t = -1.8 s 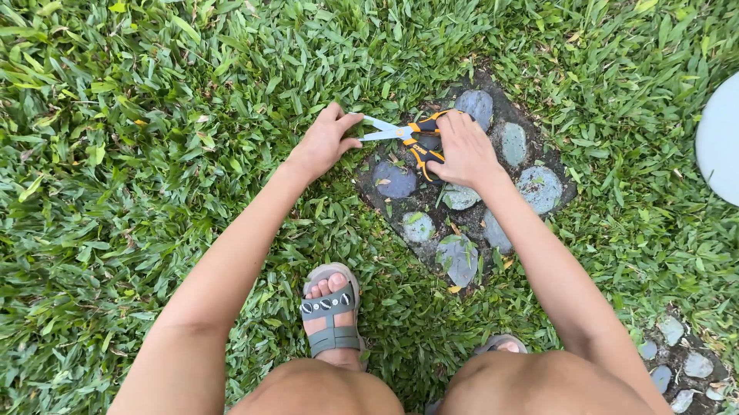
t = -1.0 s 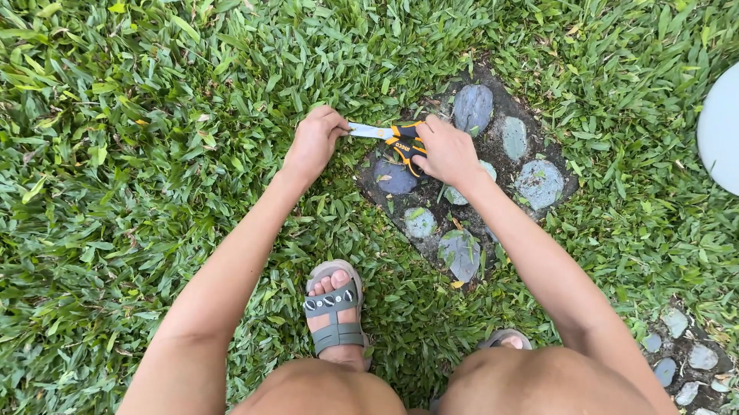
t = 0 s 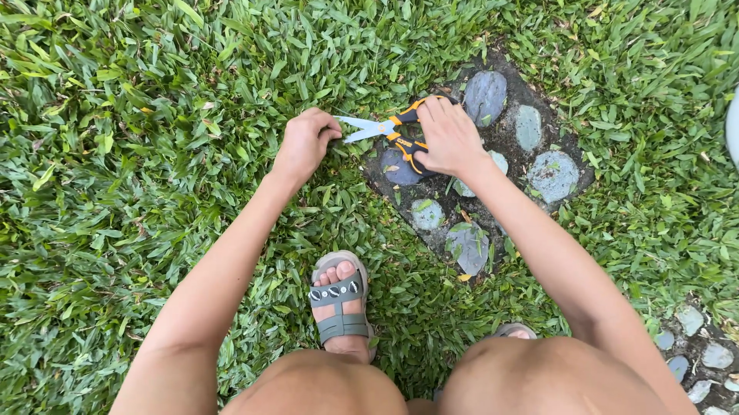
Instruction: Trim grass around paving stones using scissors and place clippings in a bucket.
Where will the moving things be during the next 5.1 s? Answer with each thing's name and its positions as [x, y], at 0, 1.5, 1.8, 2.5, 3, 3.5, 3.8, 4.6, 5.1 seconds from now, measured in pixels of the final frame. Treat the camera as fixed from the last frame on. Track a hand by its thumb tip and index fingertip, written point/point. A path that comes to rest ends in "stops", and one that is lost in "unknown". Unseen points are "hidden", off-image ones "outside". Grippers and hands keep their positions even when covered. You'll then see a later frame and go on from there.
orange and black scissors: [391, 128] [414, 169] [452, 163] [406, 179] [407, 191] [516, 226] [598, 260] outside outside
handful of green grass clippings: hidden hidden hidden hidden hidden hidden [434, 196] outside hidden
left hand: [334, 133]/[336, 129] [318, 166]/[304, 140] [375, 192]/[364, 149] [340, 184]/[344, 178] [345, 169]/[348, 163] [335, 164]/[352, 152] [451, 178]/[452, 179] outside outside
right hand: [416, 154]/[427, 118] [439, 193]/[443, 174] [460, 192]/[487, 169] [426, 200]/[442, 167] [439, 203]/[439, 187] [535, 259]/[546, 244] [603, 308]/[619, 294] outside outside

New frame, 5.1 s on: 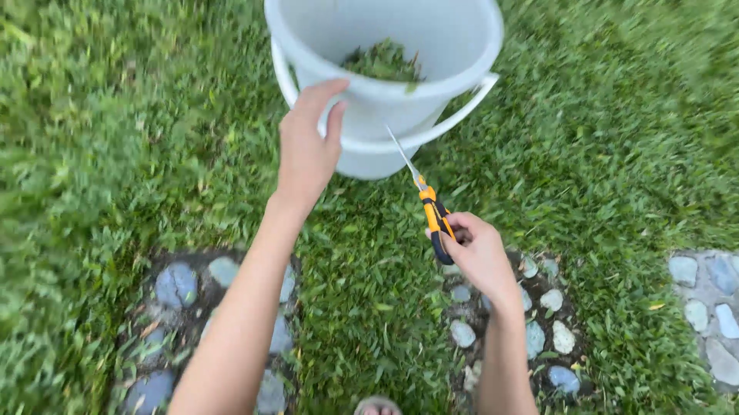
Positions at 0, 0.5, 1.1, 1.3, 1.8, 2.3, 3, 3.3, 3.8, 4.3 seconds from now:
orange and black scissors: [425, 193] [411, 265] [390, 232] [383, 228] [395, 228] [372, 225] [357, 223] [336, 216] [365, 203] [356, 196]
left hand: [342, 106]/[346, 82] [318, 250]/[304, 230] [341, 212]/[343, 203] [336, 208]/[337, 200] [330, 208]/[336, 197] [334, 208]/[332, 203] [297, 217]/[295, 211] [301, 209]/[297, 201] [305, 192]/[286, 175] [305, 186]/[305, 181]
right hand: [435, 233]/[437, 226] [430, 296]/[434, 279] [402, 262]/[418, 238] [396, 256]/[408, 232] [407, 255]/[422, 232] [390, 248]/[399, 222] [378, 249]/[385, 217] [355, 240]/[363, 212] [376, 229]/[392, 204] [374, 223]/[385, 194]

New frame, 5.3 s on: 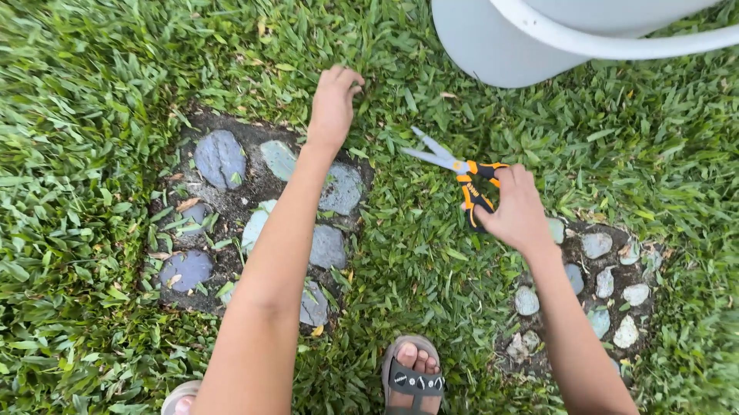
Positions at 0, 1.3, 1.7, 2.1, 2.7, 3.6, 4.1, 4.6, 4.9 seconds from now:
orange and black scissors: [462, 168] [486, 179] [445, 167] [423, 145] [580, 123] [546, 199] [464, 230] [346, 209] [247, 115]
handful of green grass clippings: hidden hidden hidden [372, 123] [467, 88] hidden hidden hidden hidden
left hand: [357, 88]/[360, 81] [356, 108]/[364, 99] [363, 118]/[368, 116] [369, 124]/[377, 118] [470, 66]/[479, 60] [464, 134]/[455, 111] [405, 311]/[414, 287] [309, 316]/[315, 310] [184, 161]/[122, 127]
right hand: [476, 205]/[494, 175] [499, 215]/[511, 200] [456, 207]/[479, 176] [445, 173]/[453, 155] [591, 171]/[608, 154] [565, 239]/[571, 222] [485, 257]/[492, 236] [381, 232]/[379, 203] [284, 152]/[286, 101]

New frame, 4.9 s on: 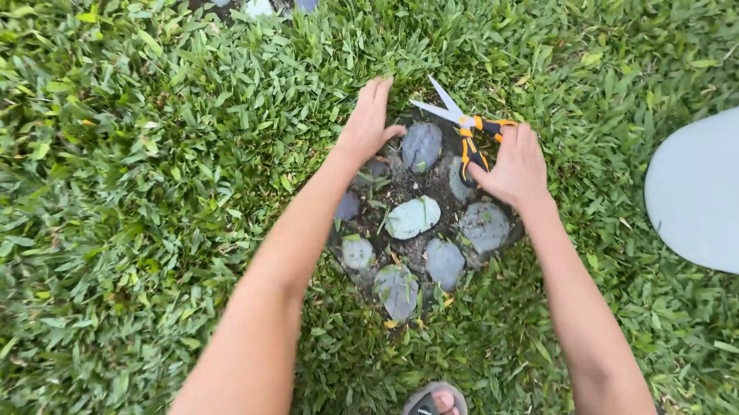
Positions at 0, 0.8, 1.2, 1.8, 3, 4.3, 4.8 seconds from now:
orange and black scissors: [468, 123] [453, 104] [434, 104] [435, 113] [403, 129] [483, 348] [464, 361]
left hand: [405, 125]/[392, 80] [397, 81]/[396, 73] [395, 81]/[393, 79] [373, 97]/[373, 91] [363, 120]/[363, 116] [372, 332]/[390, 324] [399, 358]/[411, 356]
right hand: [472, 165]/[504, 132] [468, 141]/[486, 109] [457, 129]/[465, 110] [457, 143]/[470, 110] [428, 153]/[433, 125] [514, 383]/[516, 340] [497, 387]/[496, 355]

